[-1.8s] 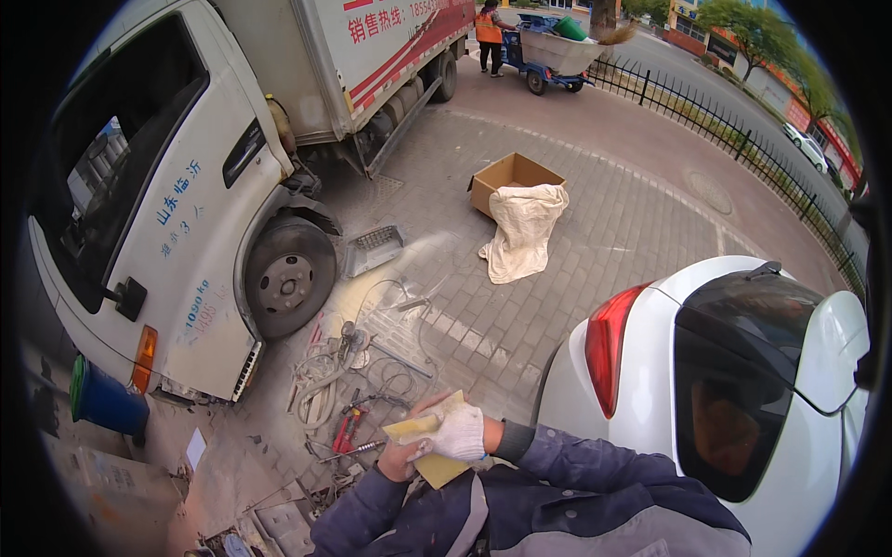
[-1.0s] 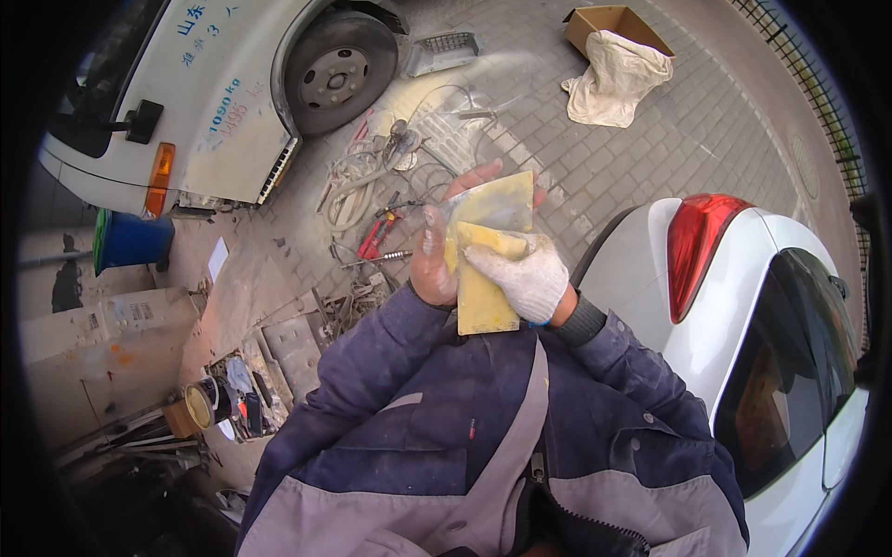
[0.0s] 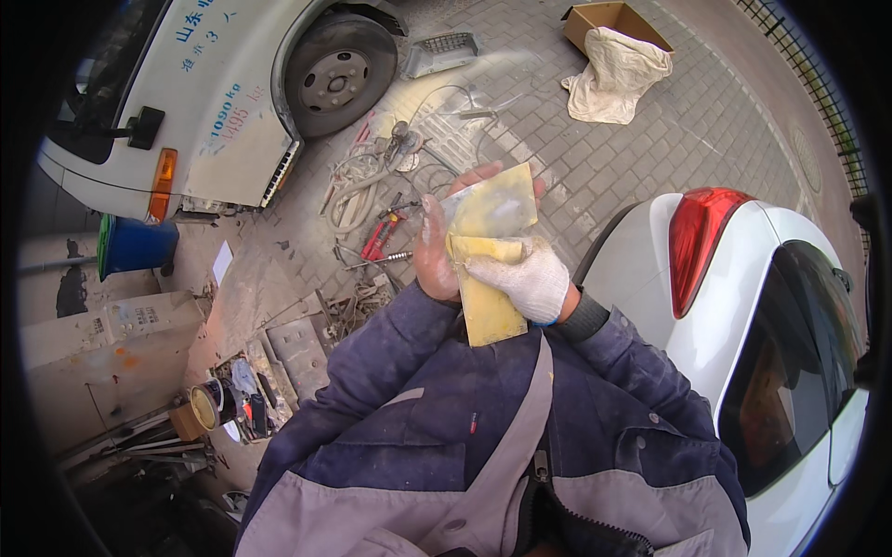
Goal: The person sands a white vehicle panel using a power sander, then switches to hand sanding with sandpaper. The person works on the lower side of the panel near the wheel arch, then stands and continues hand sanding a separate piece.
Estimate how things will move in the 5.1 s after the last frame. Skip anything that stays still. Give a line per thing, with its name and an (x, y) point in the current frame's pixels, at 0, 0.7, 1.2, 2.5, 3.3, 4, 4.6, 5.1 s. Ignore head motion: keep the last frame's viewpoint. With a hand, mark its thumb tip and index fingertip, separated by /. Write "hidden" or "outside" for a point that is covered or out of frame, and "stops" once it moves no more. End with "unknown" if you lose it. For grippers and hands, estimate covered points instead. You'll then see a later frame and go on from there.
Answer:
yellow filler-coated spreader: (488, 292) (488, 292) (528, 230) (522, 241) (512, 249) (503, 272) (501, 246) (486, 267)
gray metal putty spreader: (492, 207) (488, 200) (482, 198) (475, 239) (475, 242) (473, 240) (471, 238) (478, 221)
left hand: (415, 190)/(499, 163) (411, 198)/(487, 160) (443, 201)/(455, 158) (498, 240)/(501, 215) (520, 273)/(514, 242) (510, 287)/(510, 241) (506, 264)/(496, 219) (472, 242)/(467, 205)
right hand: (472, 259)/(463, 243) (476, 257)/(463, 250) (534, 194)/(519, 186) (514, 207)/(506, 201) (494, 236)/(489, 218) (474, 265)/(470, 248) (491, 218)/(486, 212) (467, 240)/(451, 222)

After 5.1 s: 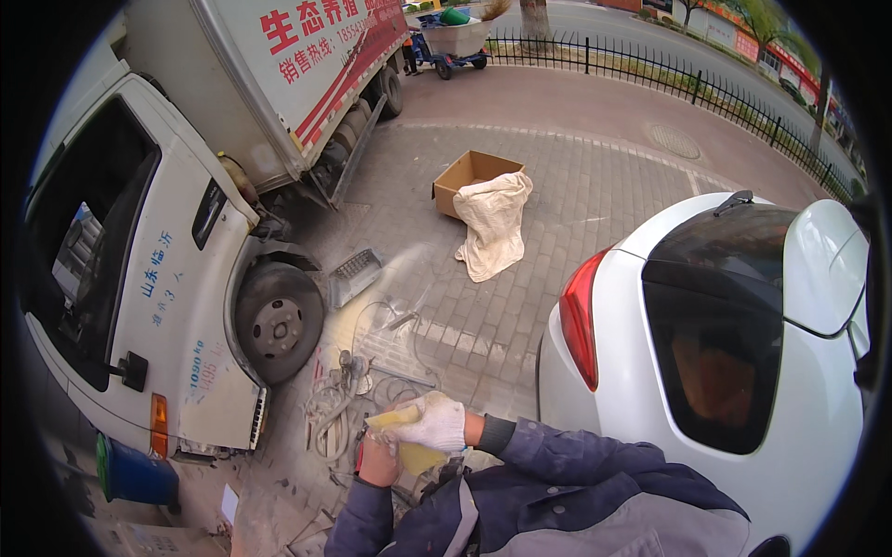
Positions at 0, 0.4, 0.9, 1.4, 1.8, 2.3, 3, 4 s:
yellow filler-coated spreader: (413, 440) (434, 392) (423, 450) (454, 384) (398, 404) (371, 465) (363, 493) (363, 484)
gray metal putty spreader: (392, 413) (383, 400) (389, 436) (413, 444) (415, 458) (422, 443) (418, 466) (407, 452)
left hand: (402, 428)/(391, 404) (346, 403)/(359, 359) (386, 421)/(416, 393) (391, 426)/(402, 419) (388, 453)/(394, 446) (378, 479)/(344, 463) (338, 513)/(361, 451) (329, 513)/(357, 447)
right hand: (388, 428)/(378, 420) (420, 370)/(415, 368) (405, 445)/(392, 433) (464, 361)/(452, 359) (413, 450)/(411, 438) (413, 439)/(404, 425) (407, 464)/(401, 449) (383, 465)/(409, 437)

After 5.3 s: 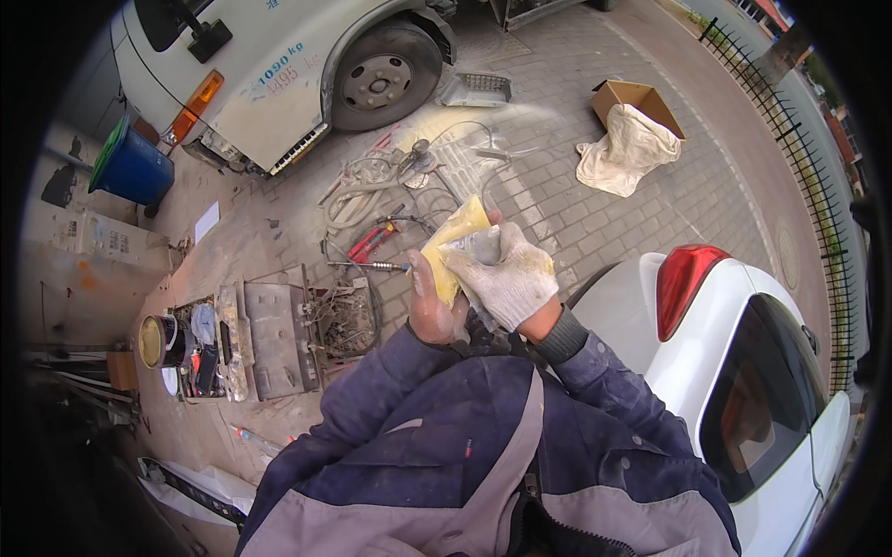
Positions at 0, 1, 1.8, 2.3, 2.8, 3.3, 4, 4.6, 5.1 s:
yellow filler-coated spreader: (453, 244) (457, 268) (453, 245) (449, 244) (443, 235) (455, 235) (514, 304) (451, 264) (457, 268)
gray metal putty spreader: (478, 260) (484, 241) (476, 284) (508, 240) (463, 279) (520, 240) (551, 217) (486, 265) (494, 256)
left hand: (414, 253)/(472, 214) (478, 290)/(475, 233) (388, 245)/(468, 196) (406, 242)/(471, 199) (379, 235)/(466, 197) (457, 257)/(444, 228) (512, 313)/(521, 295) (453, 261)/(468, 242) (489, 288)/(487, 255)
right hand: (454, 258)/(487, 243) (459, 243)/(502, 232) (452, 284)/(487, 260) (475, 236)/(499, 237) (439, 270)/(473, 253) (520, 220)/(520, 213) (569, 192)/(559, 178) (488, 238)/(482, 224) (488, 234)/(492, 222)

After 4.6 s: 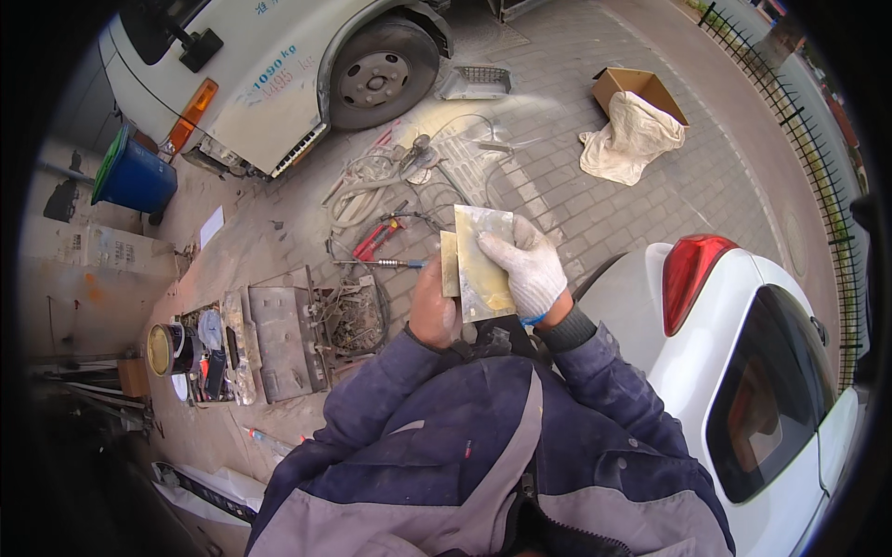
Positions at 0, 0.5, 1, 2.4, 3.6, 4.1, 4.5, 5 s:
yellow filler-coated spreader: (450, 263) (455, 267) (463, 274) (443, 263) (453, 290) (451, 297) (439, 307) (445, 313)
gray metal putty spreader: (485, 263) (492, 254) (506, 242) (487, 246) (505, 255) (490, 263) (461, 293) (469, 299)
left hand: (451, 261)/(467, 240) (488, 287)/(486, 253) (491, 296)/(489, 261) (448, 263)/(454, 246) (472, 312)/(473, 248) (476, 320)/(473, 260) (484, 331)/(486, 272) (487, 327)/(497, 284)
right hand: (485, 236)/(479, 221) (486, 232)/(490, 219) (486, 231)/(491, 215) (483, 227)/(488, 209) (496, 235)/(504, 222) (471, 254)/(477, 242) (459, 274)/(461, 254) (466, 286)/(461, 266)

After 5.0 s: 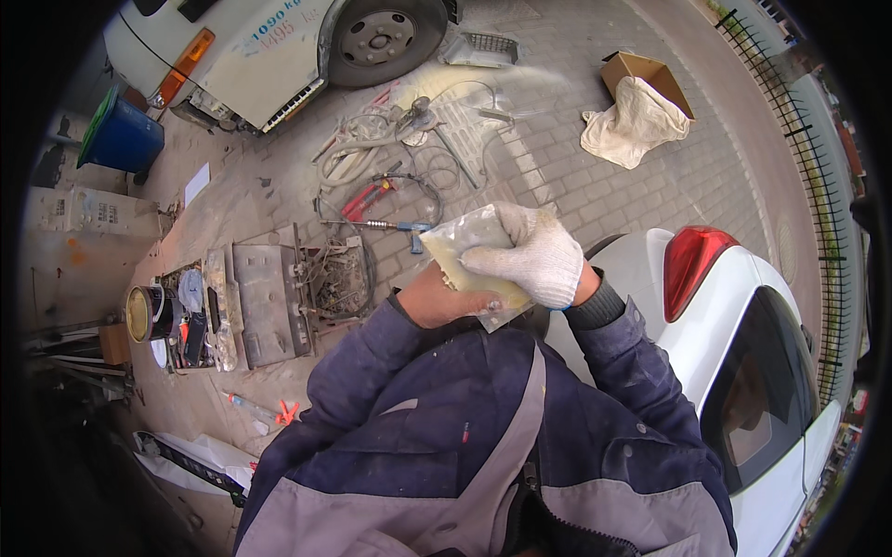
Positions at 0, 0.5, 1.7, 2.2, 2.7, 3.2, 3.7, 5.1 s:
yellow filler-coated spreader: (449, 278) (477, 239) (456, 271) (459, 266) (462, 262) stops
gray metal putty spreader: (478, 265) (530, 228) (505, 234) (497, 253) (490, 262) (514, 266) (520, 231) (497, 249)
left hand: (494, 296)/(505, 252) (485, 261)/(489, 214) (470, 264)/(481, 223) (483, 278)/(500, 248) (482, 270)/(496, 239) (468, 256)/(474, 198) (459, 236)/(451, 201) (515, 282)/(503, 223)
right hand: (477, 250)/(471, 228) (533, 196)/(531, 179) (505, 209)/(506, 191) (496, 223)/(489, 208) (490, 234)/(481, 217) (505, 242)/(495, 223) (518, 208)/(517, 190) (496, 231)/(496, 213)

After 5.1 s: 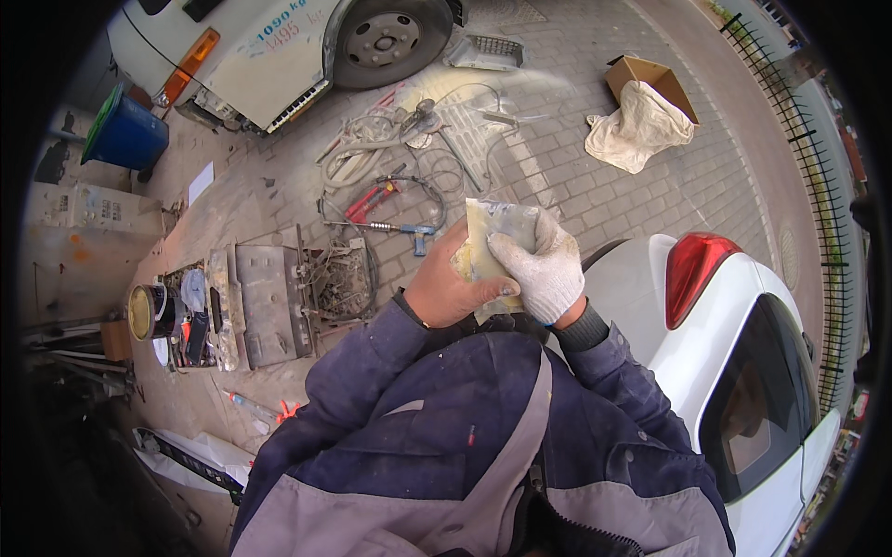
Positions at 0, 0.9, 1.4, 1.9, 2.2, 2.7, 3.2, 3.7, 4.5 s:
yellow filler-coated spreader: (463, 262) hidden hidden (454, 230) (457, 214) (441, 223) (408, 204) (395, 221) (297, 290)
gray metal putty spreader: (499, 255) (480, 282) (484, 281) (512, 242) (486, 268) (543, 213) (464, 282) (454, 229) (278, 245)
left hand: (516, 289)/(505, 228) (510, 300)/(499, 232) (492, 269)/(498, 223) (418, 212)/(436, 174) (445, 218)/(470, 182) (382, 212)/(431, 180) (364, 182)/(384, 187) (357, 185)/(378, 197) (261, 288)/(290, 292)
right hand: (498, 237)/(498, 219) (476, 270)/(480, 249) (480, 266)/(477, 242) (507, 223)/(507, 205) (485, 247)/(485, 228) (539, 204)/(533, 184) (472, 260)/(466, 245) (459, 229)/(452, 210) (326, 290)/(325, 269)

